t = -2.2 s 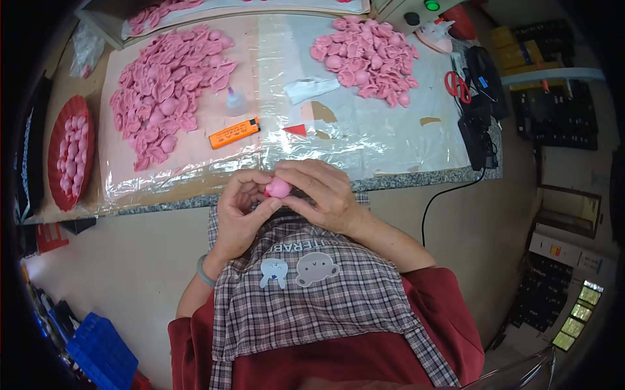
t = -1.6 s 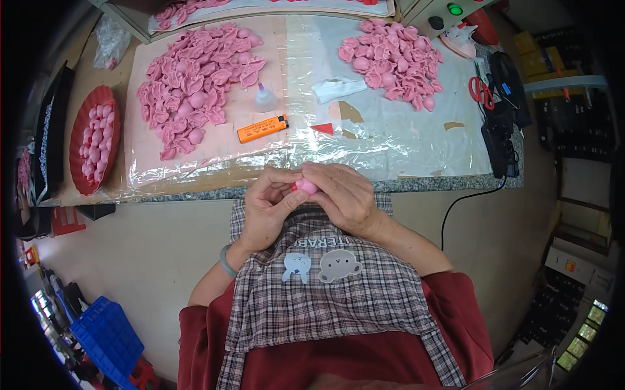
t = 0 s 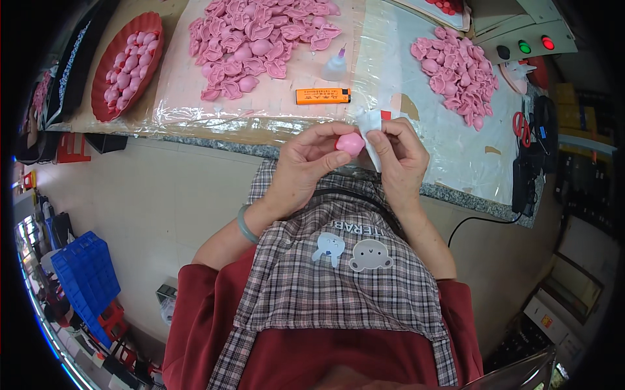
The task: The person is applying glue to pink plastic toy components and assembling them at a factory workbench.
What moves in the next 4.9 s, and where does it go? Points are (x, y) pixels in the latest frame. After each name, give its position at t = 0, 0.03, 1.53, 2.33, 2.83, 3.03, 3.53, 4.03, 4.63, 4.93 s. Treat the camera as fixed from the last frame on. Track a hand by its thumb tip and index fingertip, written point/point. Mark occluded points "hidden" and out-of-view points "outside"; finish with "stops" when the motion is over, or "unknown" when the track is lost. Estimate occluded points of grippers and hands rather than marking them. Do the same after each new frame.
pink toy figure with red feet: (350, 144) (349, 144) (343, 151) (345, 148) (346, 150) (345, 149) (335, 148) stops
white wiping cloth: (371, 135) (371, 135) (355, 137) (365, 143) (365, 147) (366, 148) (383, 142) (373, 144) (353, 148) (354, 160)
left hand: (347, 156)/(348, 127) (346, 156)/(348, 127) (349, 164)/(345, 139) (344, 158)/(351, 128) (343, 161)/(349, 135) (347, 162)/(354, 133) (339, 158)/(346, 133) (340, 163)/(344, 145) (341, 164)/(343, 143) (340, 164)/(338, 133)
right hand: (371, 135)/(373, 131) (371, 137)/(373, 131) (358, 150)/(361, 145) (357, 157)/(359, 138) (355, 161)/(360, 142) (357, 160)/(363, 141) (387, 145)/(384, 127) (374, 153)/(376, 131) (353, 154)/(358, 142) (352, 152)/(356, 143)

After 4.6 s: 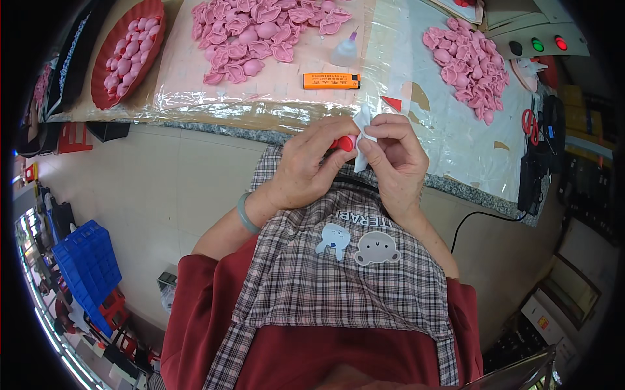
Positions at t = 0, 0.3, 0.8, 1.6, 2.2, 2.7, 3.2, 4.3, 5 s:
white wiping cloth: (362, 136) (363, 149) (362, 144) (361, 148) (363, 143) (372, 123) (364, 156) stops
left hand: (349, 153)/(352, 130) (348, 152)/(347, 120) (347, 152)/(345, 118) (350, 150)/(354, 119) (345, 148)/(346, 116) (345, 147)/(346, 121) (348, 147)/(353, 121) (347, 147)/(351, 127) (347, 148)/(350, 127)
right hand: (362, 142)/(367, 130) (361, 141)/(365, 131) (364, 139)/(364, 129) (361, 137)/(362, 129) (364, 136)/(368, 128) (385, 116)/(387, 106) (368, 140)/(368, 130) (368, 140)/(367, 131) unknown

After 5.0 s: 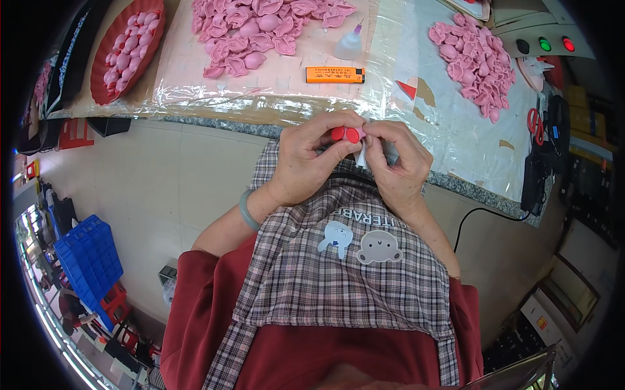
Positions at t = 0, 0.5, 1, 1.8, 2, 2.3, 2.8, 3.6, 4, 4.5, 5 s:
pink toy figure with red feet: (349, 134) (349, 128) (342, 118) (360, 127) (363, 131) (362, 132) (360, 135) (360, 131) (249, 73) (120, 53) hidden
white wiping cloth: (365, 153) (366, 151) (383, 96) stops
left hand: (351, 143)/(355, 122) (355, 139)/(358, 113) (345, 131)/(349, 101) (354, 138)/(357, 114) (355, 140)/(359, 120) (355, 140)/(361, 121) (356, 145)/(353, 134) (352, 138)/(352, 126) (246, 83)/(247, 62) (120, 53)/(116, 42) (302, 20)/(313, 7)

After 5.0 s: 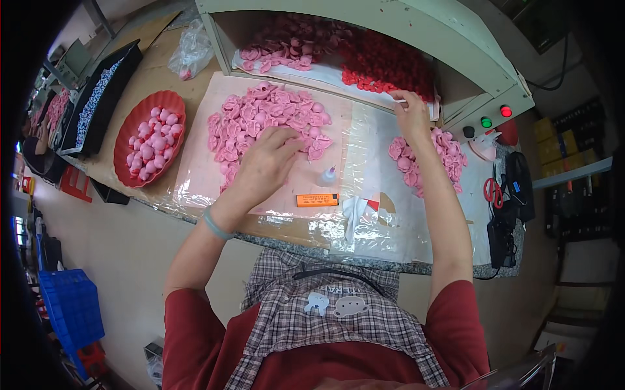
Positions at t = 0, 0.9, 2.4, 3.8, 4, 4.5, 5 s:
pink toy half shell: hidden (310, 137) (339, 237) (350, 246) (347, 241) (341, 234) (339, 231)
red toy feet piece: hidden (391, 95) (351, 225) (356, 226) (368, 219) (355, 233) (348, 233)
left hand: (293, 156)/(301, 146) (310, 142)/(315, 131) (344, 239)/(346, 229) (348, 253)/(356, 233) (345, 249)/(354, 229) (340, 242)/(345, 220) (340, 239)/(340, 223)
right hand: (395, 103)/(394, 92) (391, 99)/(394, 94) (356, 231)/(348, 216) (358, 234)/(353, 216) (370, 223)/(370, 209) (357, 239)/(353, 227) (351, 242)/(348, 232)

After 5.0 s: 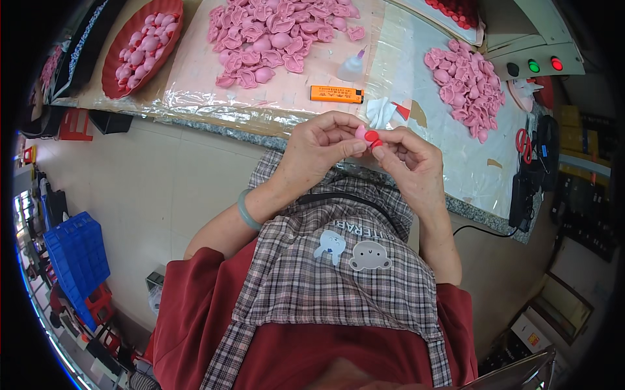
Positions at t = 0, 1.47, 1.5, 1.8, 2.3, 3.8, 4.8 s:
glue bottle with purple nozzle: (353, 66) (353, 66) (353, 66) (353, 66) (353, 66) (353, 66) (416, 127)
pink toy half shell: (361, 134) (352, 139) (352, 138) (351, 137) hidden (338, 115) (350, 129)
red toy feet piece: (373, 138) (362, 135) (362, 134) (359, 134) (364, 146) (335, 128) (340, 141)
left hand: (362, 144)/(364, 125) (357, 143)/(361, 130) (356, 143)/(361, 130) (356, 142)/(358, 133) (354, 148)/(364, 126) (328, 131)/(331, 100) (329, 137)/(351, 108)
right hand: (375, 150)/(373, 137) (368, 148)/(368, 132) (368, 147)/(368, 130) (368, 147)/(366, 127) (368, 153)/(367, 127) (359, 137)/(377, 93) (418, 131)/(414, 103)

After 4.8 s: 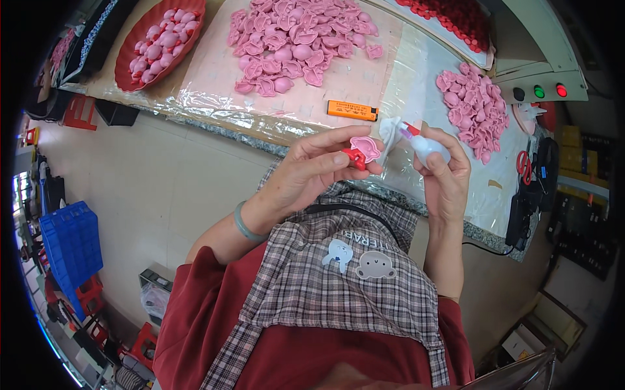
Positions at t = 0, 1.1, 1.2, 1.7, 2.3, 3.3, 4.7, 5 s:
glue bottle with purple nozzle: (428, 149) (431, 175) (432, 177) (428, 176) (423, 176) (421, 176) (428, 176) (427, 177)
pink toy half shell: (366, 147) (377, 160) stops
red toy feet piece: (355, 158) (368, 171) stops
left hand: (347, 154)/(367, 126) (363, 170)/(378, 144) stops
right hand: (429, 153)/(426, 125) (437, 181)/(459, 137) (428, 180)/(455, 143) (423, 181)/(451, 143) (415, 180)/(445, 143) (419, 179)/(443, 142) (423, 182)/(450, 150) (422, 181)/(448, 150)

